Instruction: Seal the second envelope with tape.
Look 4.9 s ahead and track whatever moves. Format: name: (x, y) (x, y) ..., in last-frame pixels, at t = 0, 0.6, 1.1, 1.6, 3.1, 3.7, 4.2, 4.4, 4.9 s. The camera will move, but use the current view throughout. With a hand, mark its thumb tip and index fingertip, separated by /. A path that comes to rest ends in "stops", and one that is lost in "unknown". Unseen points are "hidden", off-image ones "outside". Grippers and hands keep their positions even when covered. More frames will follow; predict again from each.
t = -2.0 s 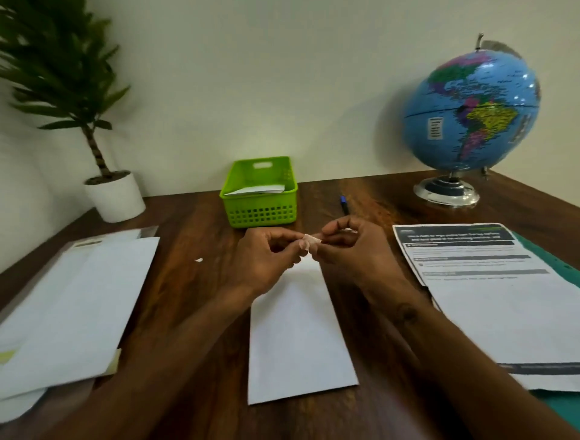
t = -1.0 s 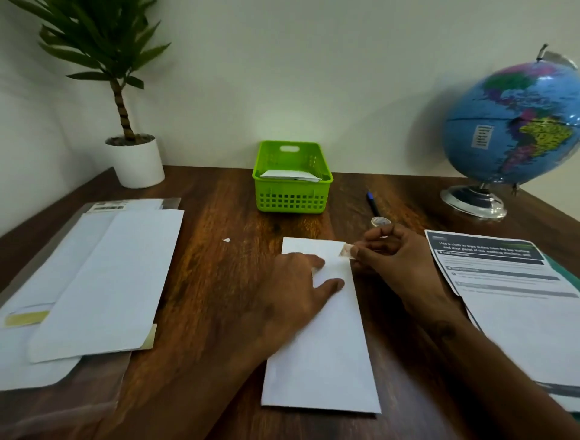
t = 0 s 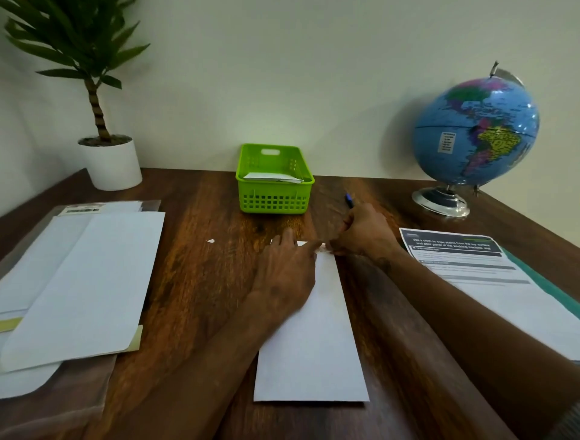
small piece of patterned tape: (324, 248) (323, 245) (323, 247) (321, 246) (328, 254) (328, 254) (306, 232) (325, 209) (309, 94)
white envelope: (310, 316) (310, 316) (310, 316) (310, 316) (307, 303) (308, 278) (298, 280) (302, 271) (293, 162)
left hand: (313, 250)/(320, 233) (310, 250)/(321, 234) (311, 251)/(317, 237) (309, 250)/(316, 236) (286, 262)/(271, 254) (295, 311)/(296, 325) (291, 333)/(286, 309) (285, 342)/(283, 309) (267, 206)/(251, 184)
right hand: (328, 239)/(344, 231) (325, 228)/(341, 220) (325, 237)/(343, 218) (325, 240)/(341, 220) (314, 405)/(310, 311) (322, 355)/(319, 331) (332, 319)/(348, 304) (323, 323)/(339, 303) (325, 196)/(332, 179)

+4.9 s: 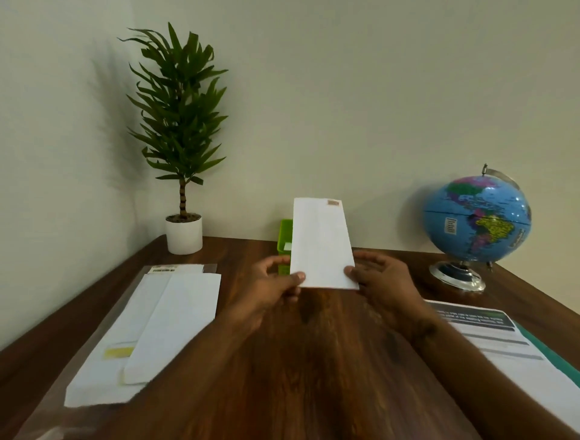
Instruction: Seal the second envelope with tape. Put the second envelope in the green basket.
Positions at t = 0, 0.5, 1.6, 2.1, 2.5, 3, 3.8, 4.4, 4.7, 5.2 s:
white envelope: (322, 244) (305, 241) (305, 244) (299, 245) (306, 249) stops
white envelope with yellow flap strip: (178, 322) (178, 322) (178, 322) (178, 322) (178, 322) (186, 325) (248, 320) (252, 321) (281, 324) (280, 337)
printed sheet of paper: (503, 356) (503, 356) (503, 356) (503, 356) (503, 356) (503, 356) (503, 356) (503, 356) (503, 356) (490, 364)
left hand: (304, 277)/(292, 260) (287, 238)/(285, 238) (281, 252)/(294, 243) (282, 259)/(285, 250) (204, 294)/(178, 277) (174, 291)/(160, 286) (248, 373)/(259, 337) (263, 368)/(273, 351) (353, 381)/(337, 352) (459, 326)/(452, 329)
right hand: (345, 271)/(351, 258) (327, 241)/(327, 238) (330, 245)/(320, 243) (322, 258)/(315, 245) (233, 303)/(240, 300) (210, 315)/(222, 306) (269, 316)/(279, 319) (292, 324)/(293, 329) (372, 329)/(374, 328) (533, 372)/(569, 370)

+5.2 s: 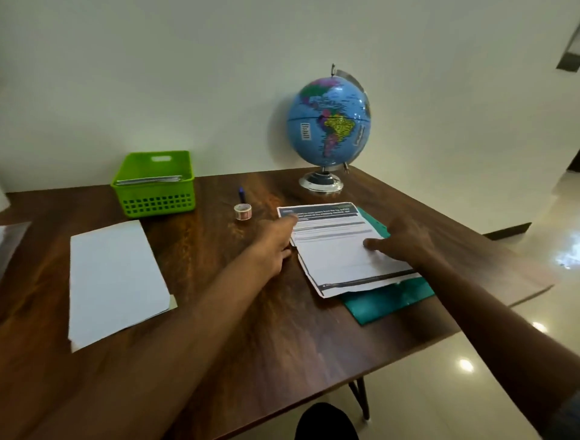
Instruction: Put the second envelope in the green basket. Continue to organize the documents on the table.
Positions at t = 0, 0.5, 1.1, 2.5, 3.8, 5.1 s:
printed sheet of paper: (340, 247) (339, 249) (299, 254) (136, 289) (144, 268) (136, 234)
left hand: (299, 218)/(297, 222) (307, 220)/(289, 212) (272, 231)/(258, 216) (74, 248)/(82, 240) (76, 225)/(98, 234) (82, 252)/(94, 241)
right hand: (362, 241)/(386, 233) (364, 241)/(379, 236) (334, 230)/(343, 217) (193, 226)/(176, 226) (196, 230)/(179, 223) (203, 222)/(186, 215)

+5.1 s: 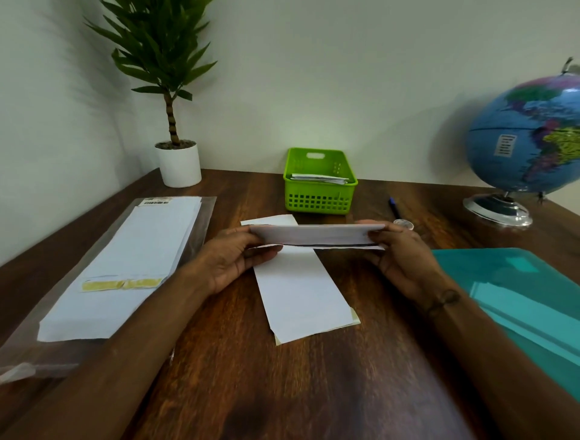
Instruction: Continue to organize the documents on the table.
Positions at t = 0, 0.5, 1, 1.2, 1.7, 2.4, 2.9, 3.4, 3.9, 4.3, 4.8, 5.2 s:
white envelope with yellow flap strip: (295, 279) (295, 279) (295, 279) (294, 271) (291, 259) (290, 243) (292, 233) (280, 231) (272, 238) stops
printed sheet of paper: (317, 236) (312, 247) (337, 240) (363, 213) (376, 257) (378, 259) (375, 260) (352, 262) (360, 271) (379, 261) (373, 282) (368, 297)
left hand: (263, 239)/(271, 230) (269, 236)/(266, 221) (297, 217)/(286, 209) (329, 328)/(326, 263) (327, 305)/(323, 270) (293, 287)/(322, 248) (293, 232)/(298, 228) (288, 215)/(271, 218) (323, 245)/(315, 226) (291, 267)/(287, 249) (281, 271)/(278, 254) (279, 272)/(280, 260)
right hand: (370, 234)/(358, 224) (351, 242)/(344, 231) (349, 251)/(339, 239) (374, 229)/(368, 202) (366, 233)/(358, 233) (361, 246)/(357, 235) (360, 242)/(360, 233) (331, 256)/(325, 247) (336, 257)/(346, 222) (358, 245)/(366, 213) (346, 277)/(330, 270) (342, 292)/(325, 276)

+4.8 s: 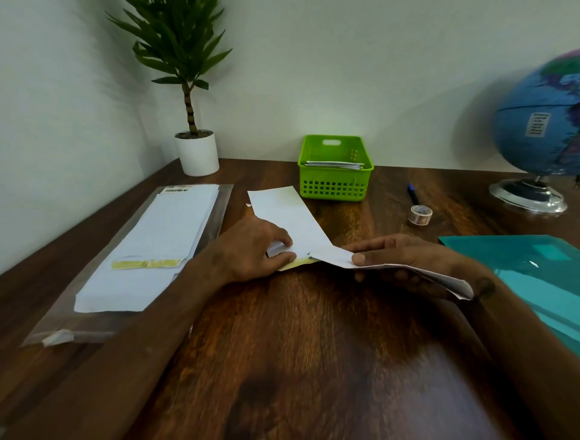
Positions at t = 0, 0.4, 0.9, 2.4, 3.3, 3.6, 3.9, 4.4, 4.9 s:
white envelope with yellow flap strip: (288, 225) (290, 226) (290, 226) (267, 212) (274, 213) (266, 206) (284, 213) (287, 218) (281, 223)
printed sheet of paper: (385, 266) (380, 280) (375, 282) (332, 281) (328, 254) (313, 241) (320, 245) (328, 247) hidden
left hand: (294, 254)/(292, 239) (292, 256)/(293, 244) (297, 253)/(298, 245) (288, 231)/(279, 226) (300, 229)/(291, 225) (288, 224)/(280, 218) (311, 233)/(301, 226) (330, 240)/(316, 236) (339, 250)/(326, 245)
right hand: (358, 260)/(342, 254) (353, 275)/(337, 260) (347, 272)/(331, 261) (369, 263)/(361, 251) (339, 244)/(343, 237) (351, 252)/(351, 234) (333, 243)/(349, 234) (333, 239)/(346, 231) (344, 244)/(353, 236)

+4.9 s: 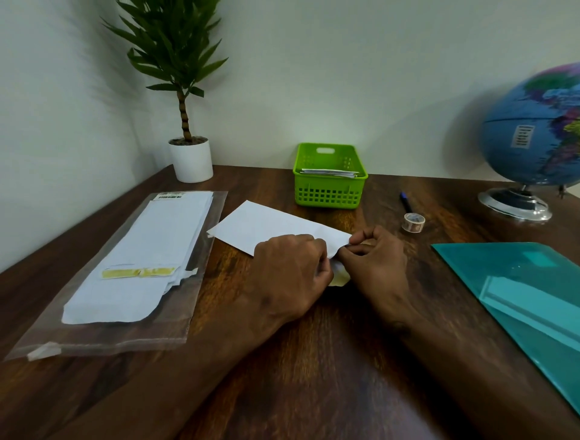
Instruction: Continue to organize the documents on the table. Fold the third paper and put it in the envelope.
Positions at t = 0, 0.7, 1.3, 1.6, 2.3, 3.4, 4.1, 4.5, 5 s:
white envelope with yellow flap strip: (277, 230) (286, 239) (285, 220) (307, 212) (315, 198) (299, 213) (316, 211) (328, 268) (335, 304)
left hand: (336, 257)/(323, 253) (342, 293)/(343, 242) (316, 228)/(315, 209) (323, 215)/(310, 177) (312, 208)/(319, 188) (308, 223)/(316, 215) (313, 211)/(301, 174) (314, 252)/(291, 234) (325, 281)/(331, 253)
right hand: (340, 251)/(349, 243) (350, 238)/(350, 233) (376, 222)/(368, 202) (364, 218)/(361, 201) (351, 216)/(358, 192) (341, 236)/(333, 220) (359, 207)/(358, 194) (385, 274)/(399, 253) (350, 327)/(356, 313)

